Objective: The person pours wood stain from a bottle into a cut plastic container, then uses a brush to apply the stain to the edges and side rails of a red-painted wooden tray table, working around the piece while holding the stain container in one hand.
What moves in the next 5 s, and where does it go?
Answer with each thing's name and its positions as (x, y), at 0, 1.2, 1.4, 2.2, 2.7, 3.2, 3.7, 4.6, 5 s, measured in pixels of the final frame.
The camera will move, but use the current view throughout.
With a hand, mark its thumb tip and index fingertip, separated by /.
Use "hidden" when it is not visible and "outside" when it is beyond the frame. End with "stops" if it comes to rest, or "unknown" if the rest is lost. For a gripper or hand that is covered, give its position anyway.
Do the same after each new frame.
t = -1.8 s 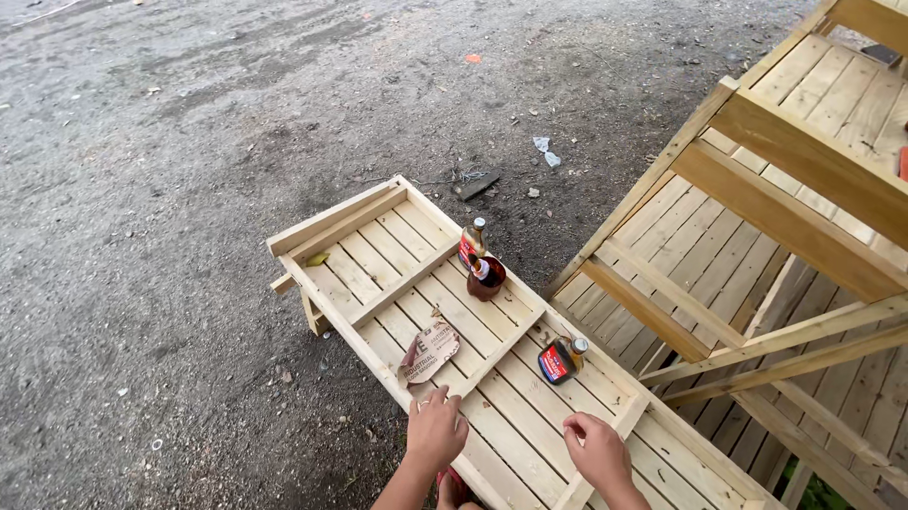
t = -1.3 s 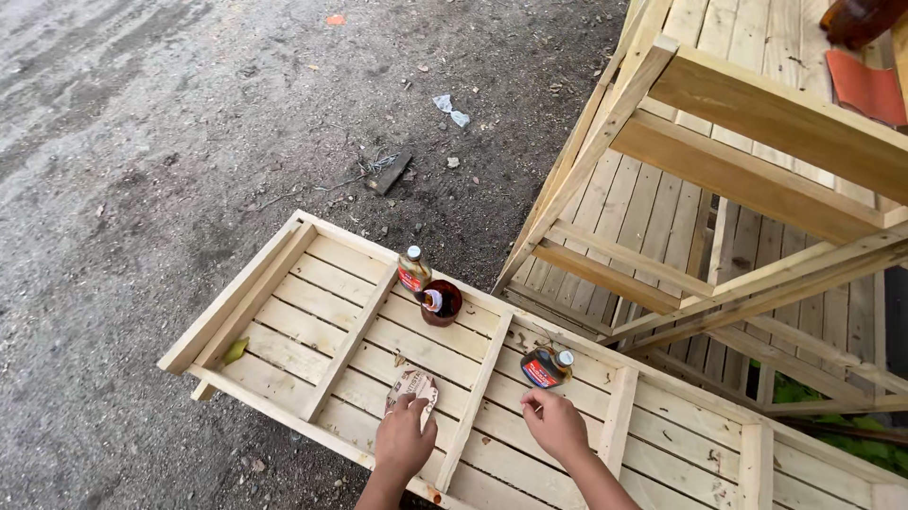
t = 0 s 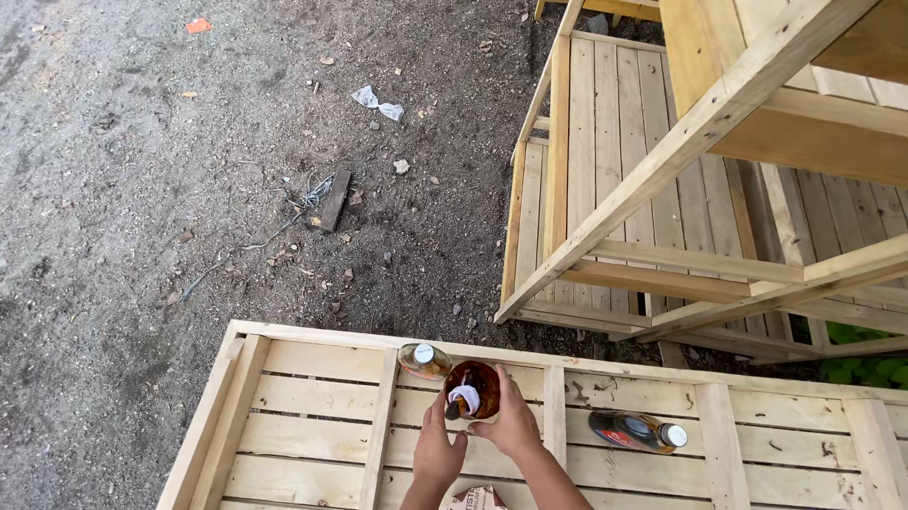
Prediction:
brown stain bottle with red and blue label: (633, 431) (661, 464) outside hidden hidden hidden hidden hidden hidden
stained cut plastic container: (474, 391) (615, 487) outside hidden hidden hidden hidden hidden hidden
paintbrush with orange and black handle and white cloth wrap: (461, 401) (638, 501) outside hidden hidden hidden hidden hidden hidden
silver bottle cap: (675, 435) (715, 486) outside hidden hidden hidden hidden hidden hidden
left hand: (461, 434)/(438, 389) (589, 509)/(551, 423) outside/(585, 448) outside unknown
right hand: (466, 426)/(497, 358) (640, 457)/(659, 442) (681, 501)/(706, 489) outside unknown

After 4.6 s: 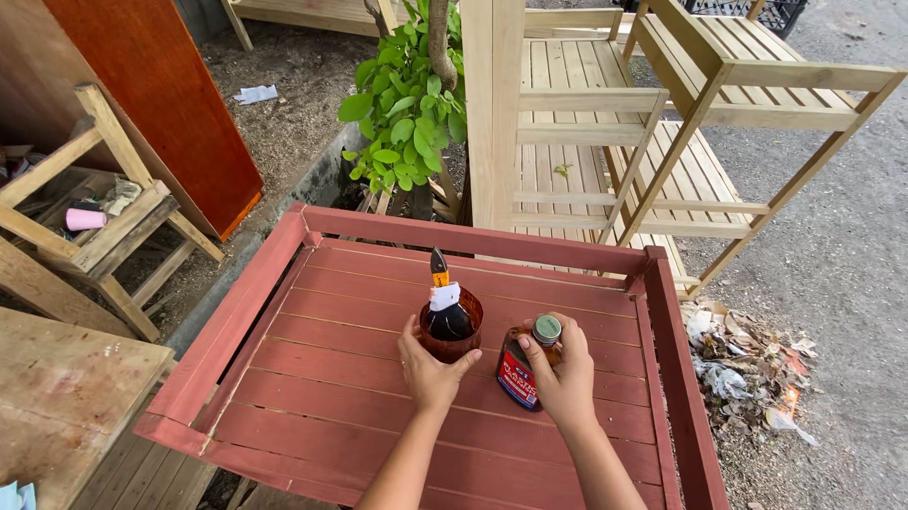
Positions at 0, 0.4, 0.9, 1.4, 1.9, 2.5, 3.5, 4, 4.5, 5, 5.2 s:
brown stain bottle with red and blue label: (524, 367) (528, 371) (436, 369) (409, 343) (405, 366) (392, 356) (398, 343) (406, 348) (390, 344) (379, 347) (380, 346)
stained cut plastic container: (451, 324) (441, 331) (404, 352) stops
silver bottle cap: (546, 327) (559, 334) (475, 293) hidden hidden (401, 259) (424, 262) (442, 278) (458, 292) (480, 288) (479, 293)
left hand: (479, 354)/(411, 317) (461, 372)/(420, 303) (466, 385)/(454, 341) (427, 366)/(404, 325) (428, 379)/(419, 341) (416, 356)/(410, 321) (425, 353)/(415, 323) (424, 368)/(419, 327) (407, 368)/(401, 334) (390, 372)/(385, 334) (386, 374)/(382, 336)
right hand: (526, 336)/(539, 320) (537, 340)/(551, 326) (461, 302)/(460, 290) (443, 277)/(473, 305) (436, 282)/(463, 306) (384, 319)/(406, 240) (411, 281)/(425, 246) (439, 267)/(471, 296) (461, 308)/(454, 287) (479, 304)/(481, 276) (477, 310)/(481, 282)

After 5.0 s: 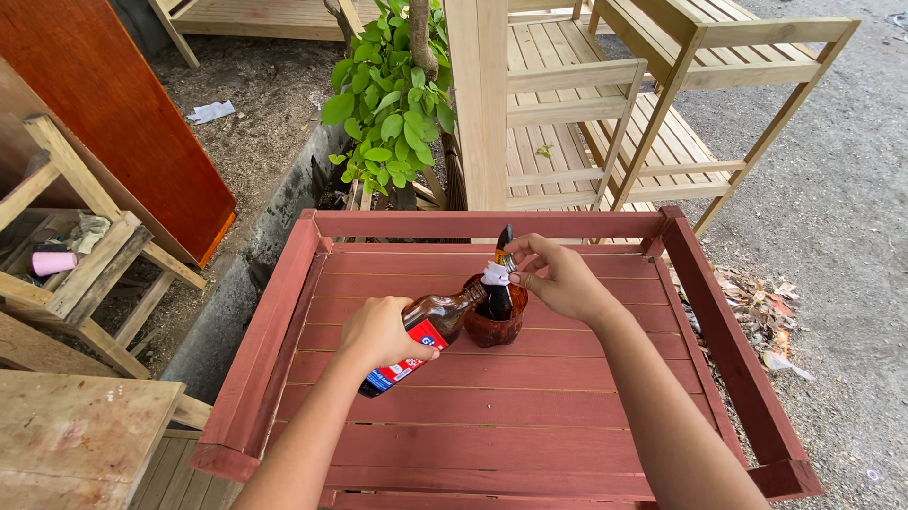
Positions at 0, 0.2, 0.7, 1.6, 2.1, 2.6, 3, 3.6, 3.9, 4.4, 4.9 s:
silver bottle cap: (511, 264) (509, 269) (511, 276) (510, 278) (510, 276) (508, 281) (507, 281) (500, 283) (496, 285) (490, 281) (480, 259)
left hand: (433, 360)/(419, 324) (429, 363)/(415, 326) (424, 358)/(408, 325) (422, 360)/(406, 325) (423, 361)/(406, 326) (423, 363)/(405, 326) (421, 363)/(401, 328) (423, 363)/(404, 329) (425, 365)/(407, 330) (425, 362)/(407, 328) (447, 347)/(445, 319)
right hand: (512, 278)/(509, 251) (511, 285)/(509, 258) (513, 292)/(510, 266) (513, 293)/(507, 268) (513, 293)/(507, 265) (512, 298)/(506, 273) (507, 298)/(498, 270) (501, 297)/(493, 273) (498, 301)/(489, 277) (495, 296)/(486, 273) (494, 274)/(471, 242)

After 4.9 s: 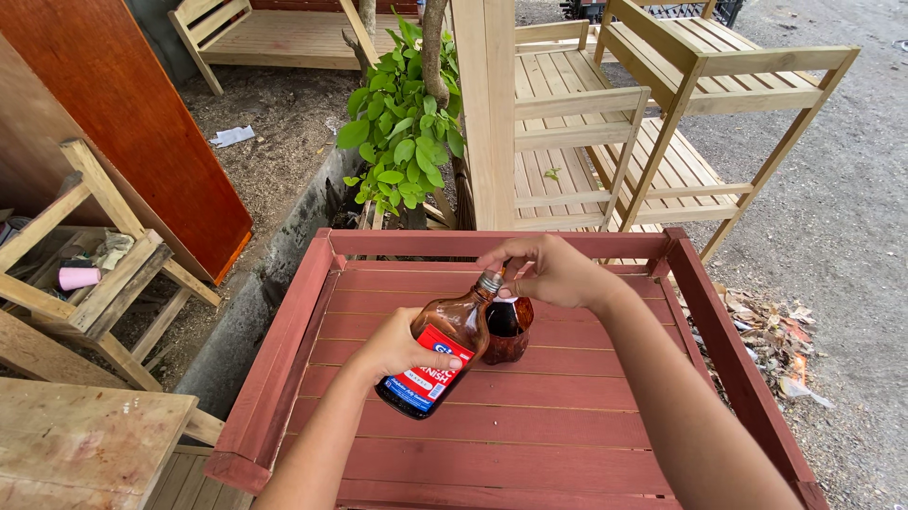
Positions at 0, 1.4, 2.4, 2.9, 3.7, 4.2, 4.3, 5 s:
brown stain bottle with red and blue label: (436, 354) (534, 431) outside outside outside outside outside outside
silver bottle cap: (490, 282) (613, 395) outside outside outside outside outside outside
left hand: (457, 367)/(455, 340) (550, 460)/(546, 415) outside outside outside outside outside outside
right hand: (503, 296)/(481, 266) (643, 412)/(619, 374) outside outside outside outside outside outside

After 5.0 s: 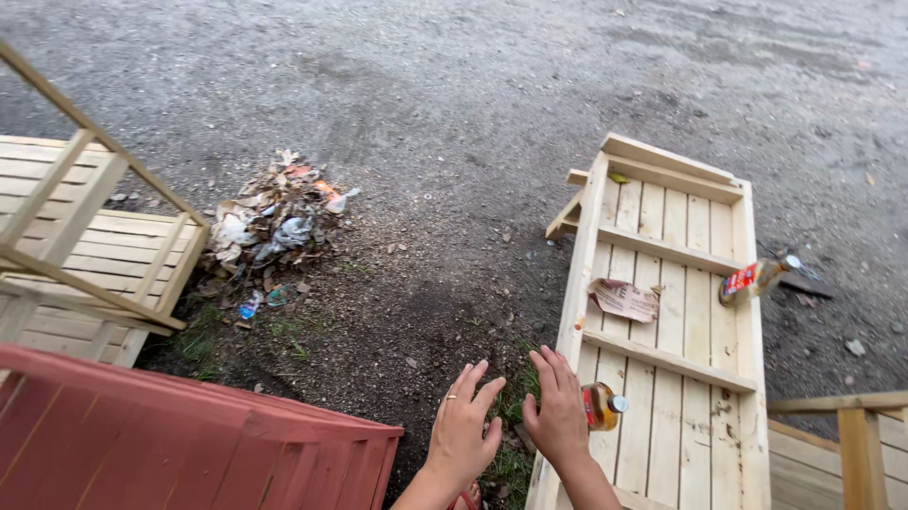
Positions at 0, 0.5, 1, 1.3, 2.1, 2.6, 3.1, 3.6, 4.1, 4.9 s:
left hand: (495, 420)/(501, 379) (305, 472)/(271, 422) outside outside outside outside outside outside outside outside
right hand: (531, 395)/(536, 352) (349, 380)/(333, 334) outside outside outside outside outside outside outside outside

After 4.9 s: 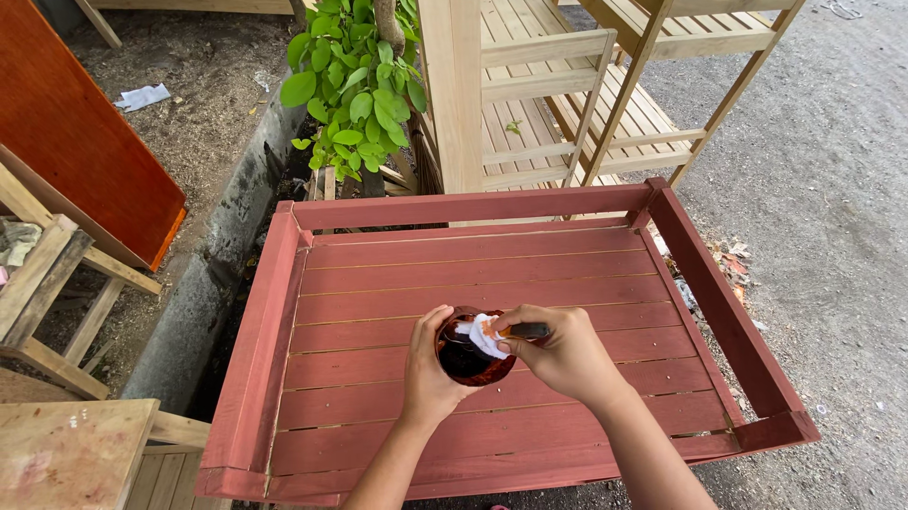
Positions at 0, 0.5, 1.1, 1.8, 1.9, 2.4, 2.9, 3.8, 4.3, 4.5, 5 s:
paintbrush with orange and black handle and white cloth wrap: (492, 336) (495, 345) (508, 324) (509, 319) (506, 319) (511, 320) (512, 324) (510, 327) (497, 325) (502, 321) (496, 311)
right hand: (505, 343)/(495, 324) (505, 356)/(498, 336) (516, 330)/(520, 318) (524, 305)/(520, 305) (523, 307)/(518, 307) (526, 307)/(516, 300) (501, 336)/(521, 321) (508, 315)/(505, 319) (490, 313)/(493, 325) (494, 308)/(501, 324) (490, 309)/(501, 305)

